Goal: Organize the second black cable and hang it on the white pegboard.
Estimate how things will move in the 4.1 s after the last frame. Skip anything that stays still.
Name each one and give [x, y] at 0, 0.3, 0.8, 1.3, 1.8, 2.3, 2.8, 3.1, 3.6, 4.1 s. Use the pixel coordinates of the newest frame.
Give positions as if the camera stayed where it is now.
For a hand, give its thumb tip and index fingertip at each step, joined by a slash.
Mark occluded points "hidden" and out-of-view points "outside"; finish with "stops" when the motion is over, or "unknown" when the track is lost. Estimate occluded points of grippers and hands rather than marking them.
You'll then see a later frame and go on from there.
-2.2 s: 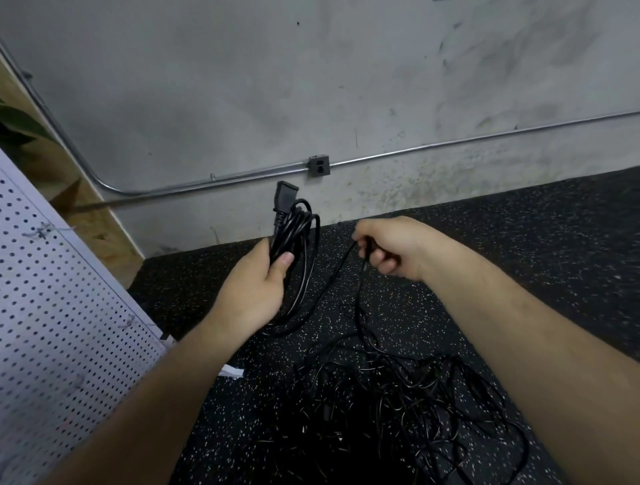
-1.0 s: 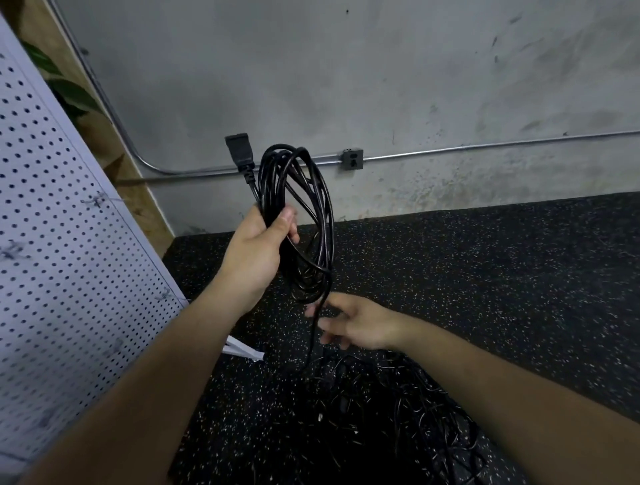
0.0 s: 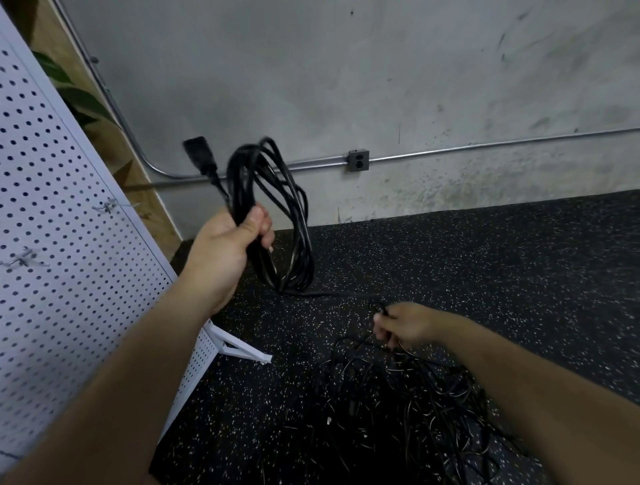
black power cable, coiled with plug: [270, 215] [301, 243] [343, 258] [339, 248] [329, 246] [329, 260] [345, 272] [359, 281] [361, 278] [330, 251]
left hand: [260, 208]/[263, 222] [297, 241]/[300, 242] [341, 269]/[347, 231] [338, 238]/[341, 237] [307, 227]/[315, 233] [308, 234]/[314, 245] [334, 256]/[330, 268] [348, 242]/[348, 268] [341, 229]/[352, 268] [280, 203]/[306, 234]
right hand: [376, 316]/[377, 332] [383, 248]/[380, 264] [334, 246]/[338, 243] [333, 234]/[347, 246] [353, 252]/[353, 243] [347, 243]/[379, 207] [370, 196]/[352, 247] [369, 202]/[369, 242] [356, 216]/[368, 228] [332, 260]/[349, 254]

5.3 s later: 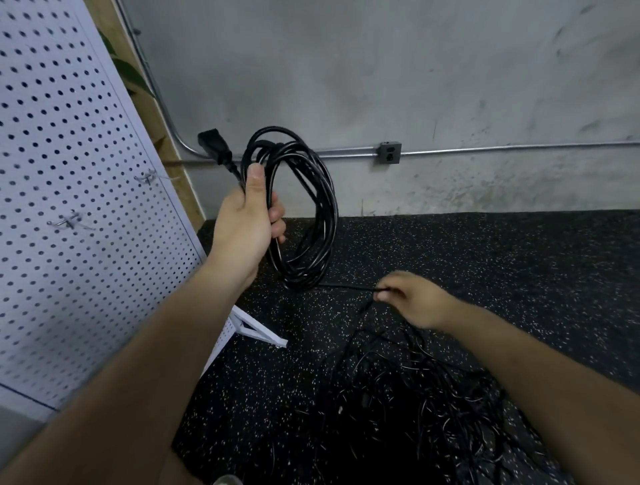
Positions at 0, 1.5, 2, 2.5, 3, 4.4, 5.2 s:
black power cable, coiled with plug: [291, 208] [364, 221] [314, 197] [332, 225] [366, 237] [379, 275] [375, 260]
left hand: [256, 162]/[276, 198] [352, 209]/[356, 223] [300, 182]/[306, 194] [323, 207]/[324, 220] [345, 217]/[347, 223] [376, 266]/[367, 256] [360, 250]/[361, 244]
right hand: [379, 294]/[377, 299] [437, 216]/[424, 219] [350, 370]/[349, 373] [432, 244]/[421, 235] [477, 176]/[463, 158] [393, 255]/[393, 247] [408, 246]/[405, 212]

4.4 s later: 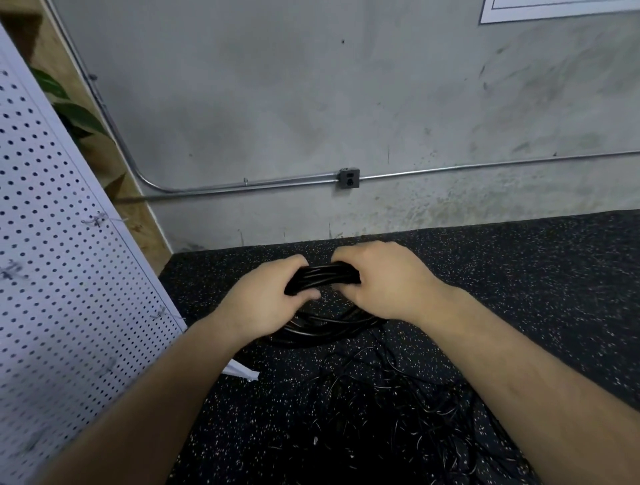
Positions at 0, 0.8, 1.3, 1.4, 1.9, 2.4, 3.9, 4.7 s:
black power cable, coiled with plug: [322, 300] [315, 287] [289, 339] [284, 336] [283, 337] [293, 312] [218, 276] outside
left hand: [319, 292]/[310, 283] [300, 279]/[300, 273] [280, 313]/[289, 294] [271, 311]/[280, 296] [270, 305]/[257, 308] [282, 305]/[281, 292] [202, 247]/[185, 219] outside
right hand: [332, 281]/[333, 273] [345, 271]/[339, 240] [285, 319]/[281, 285] [283, 313]/[284, 292] [273, 317]/[295, 314] [306, 299]/[306, 283] [221, 240]/[233, 187] outside

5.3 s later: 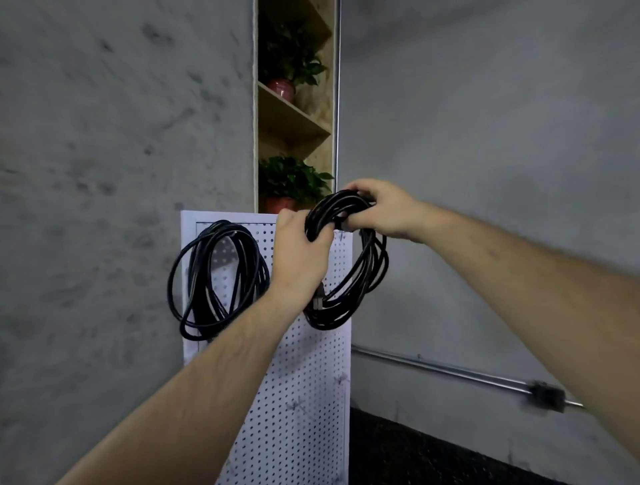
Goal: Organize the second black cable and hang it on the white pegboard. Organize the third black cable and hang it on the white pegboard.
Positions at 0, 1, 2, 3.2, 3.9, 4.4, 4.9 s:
black power cable, coiled with plug: [345, 260] [316, 261] [310, 262] hidden hidden hidden hidden
left hand: [329, 219]/[330, 222] [297, 237]/[292, 215] [299, 271]/[277, 243] outside outside outside outside
right hand: [343, 226]/[337, 205] [308, 230]/[299, 216] [313, 257]/[319, 210] outside outside outside outside

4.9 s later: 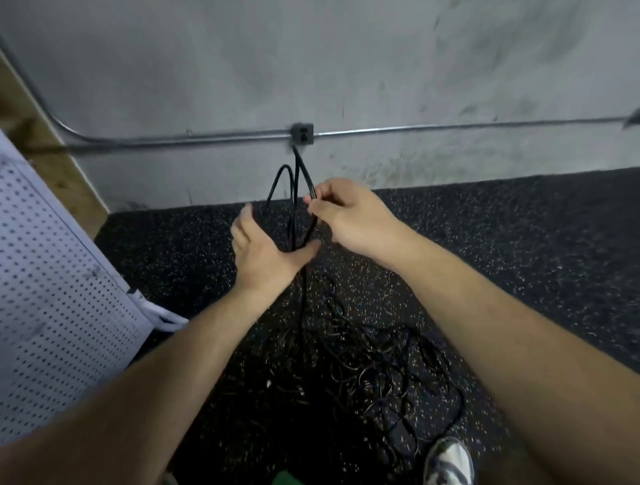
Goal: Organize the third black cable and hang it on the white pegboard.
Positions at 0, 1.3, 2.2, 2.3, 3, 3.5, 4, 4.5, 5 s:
black cable, long and loose: [297, 208] [282, 189] [279, 157] [284, 161] [294, 181] [295, 188] [289, 183] [297, 197] [287, 196]
left hand: [320, 244]/[254, 210] [250, 185]/[268, 190] [292, 210]/[270, 197] [291, 222]/[278, 236] [232, 199]/[232, 223] [277, 188]/[290, 191] [282, 215]/[293, 221] [303, 250]/[308, 255] [280, 183]/[291, 187]
right hand: [312, 197]/[312, 208] [321, 198]/[316, 196] [331, 145]/[312, 157] [348, 138]/[332, 151] [381, 171]/[380, 163] [278, 218]/[278, 232] [310, 220]/[296, 191] [315, 166]/[306, 176] [283, 234]/[277, 240]

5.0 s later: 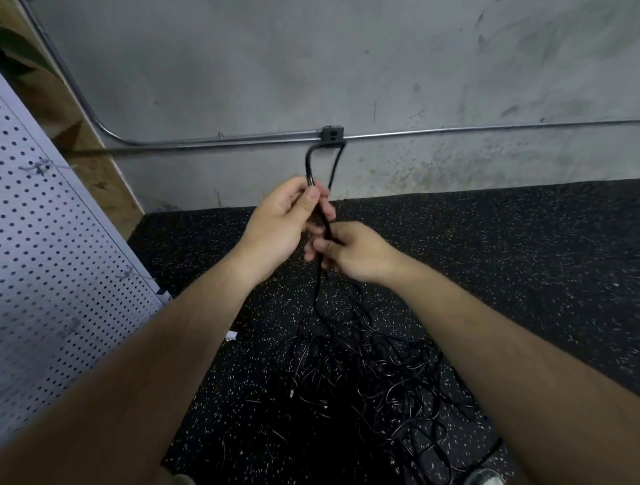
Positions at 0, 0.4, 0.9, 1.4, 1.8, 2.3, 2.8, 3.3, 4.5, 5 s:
black cable, long and loose: [322, 205] [344, 182] [319, 207] [328, 214] [298, 222] [299, 212] [300, 207] [320, 221] [338, 213] [384, 188]
left hand: [316, 191]/[328, 196] [325, 240]/[334, 246] [307, 183]/[321, 184] [312, 207]/[323, 217] [250, 180]/[265, 189] [255, 202]/[265, 209] [272, 197]/[277, 208] [333, 221]/[328, 204] [326, 189]/[331, 182] [314, 220]/[313, 225]
right hand: [316, 244]/[309, 251] [366, 136]/[355, 126] [320, 235]/[316, 242] [324, 260]/[313, 243] [354, 214]/[355, 229] [396, 208]/[383, 187] [337, 222]/[327, 225] [335, 222]/[328, 221] [294, 249]/[292, 263] [348, 194]/[335, 196]

